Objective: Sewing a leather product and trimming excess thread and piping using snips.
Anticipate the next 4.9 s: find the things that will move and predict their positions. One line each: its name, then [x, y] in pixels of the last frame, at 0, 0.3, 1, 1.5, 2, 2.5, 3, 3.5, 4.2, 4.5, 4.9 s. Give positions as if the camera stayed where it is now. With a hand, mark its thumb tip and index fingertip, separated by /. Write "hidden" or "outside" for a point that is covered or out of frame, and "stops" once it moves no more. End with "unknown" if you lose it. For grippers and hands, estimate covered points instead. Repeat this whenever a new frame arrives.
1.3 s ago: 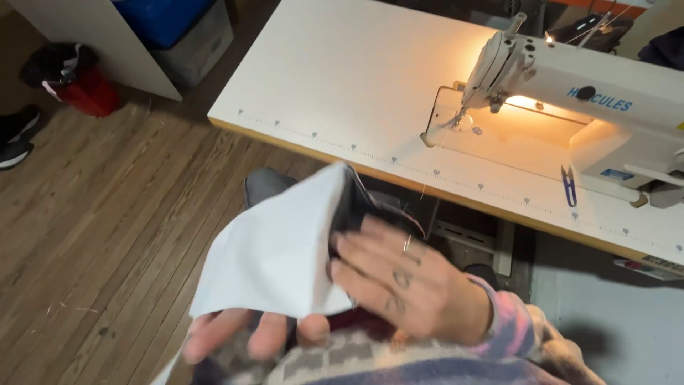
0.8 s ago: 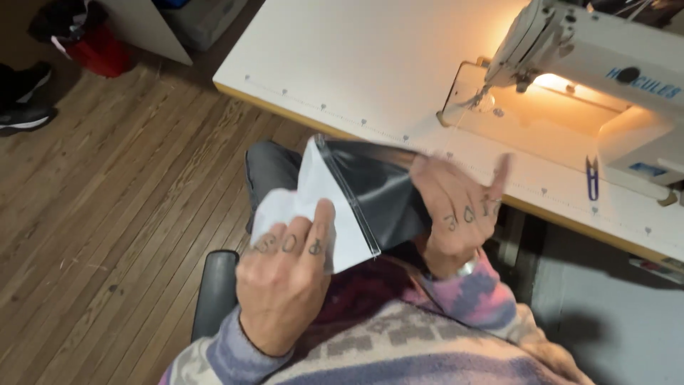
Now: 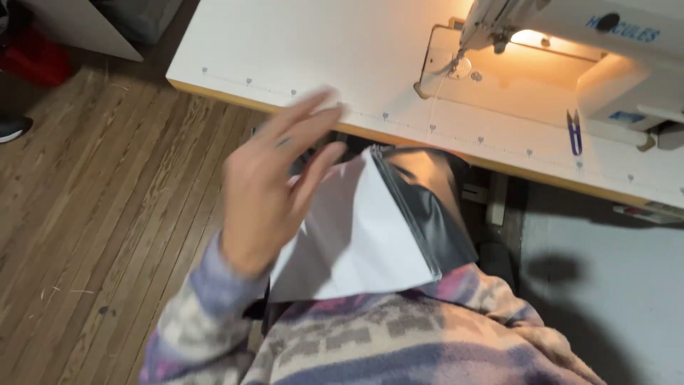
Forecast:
black, white and pink leather piece: [379, 225] [390, 228] [392, 244] [330, 209] [356, 157] [291, 143] [300, 165] [294, 128] [357, 164] [390, 161] [373, 169]
left hand: [339, 146]/[334, 111] [366, 173]/[365, 160] [364, 236]/[370, 219] [414, 245]/[452, 204] [296, 111]/[311, 110] [117, 148]/[137, 122] [154, 150]/[186, 139] [166, 3]/outside [356, 131]/[356, 119] [406, 88]/[395, 66] [421, 87]/[410, 76]
right hand: [333, 202]/[352, 177] [347, 190]/[364, 168] [344, 199]/[348, 181] [318, 199]/[319, 174] [357, 199]/[367, 177] [504, 139]/[587, 105] [409, 145]/[427, 119] [404, 156]/[379, 150] [447, 155]/[420, 131] [458, 142]/[440, 114] [440, 139]/[424, 114]

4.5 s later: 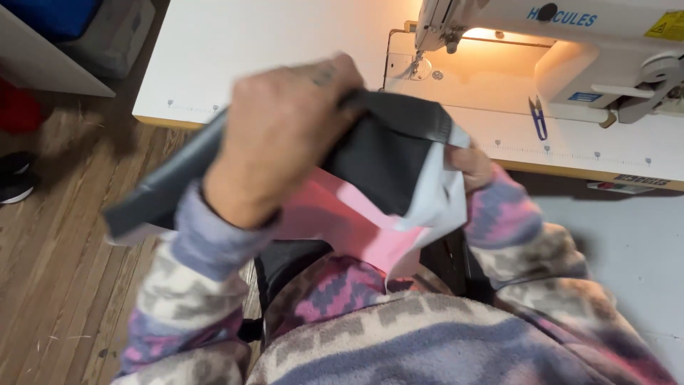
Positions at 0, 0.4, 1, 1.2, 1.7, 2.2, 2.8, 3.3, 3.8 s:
black, white and pink leather piece: [358, 176] [343, 187] [342, 202] [327, 190] [339, 201] [365, 204] [425, 227] [318, 234] [394, 253]
left hand: [361, 106]/[345, 87] [373, 104]/[362, 94] [382, 110]/[358, 88] [367, 105]/[354, 78] [425, 122]/[396, 100] [368, 85]/[351, 108] [468, 79]/[469, 74] [566, 294]/[556, 288] [333, 241]/[333, 201]
right hand: [422, 148]/[402, 123] [405, 147]/[386, 125] [384, 153]/[372, 143] [382, 155]/[370, 145] [380, 163]/[368, 154] [381, 165]/[369, 157] [373, 177]/[360, 171] [335, 214]/[318, 207] [356, 221]/[349, 221]

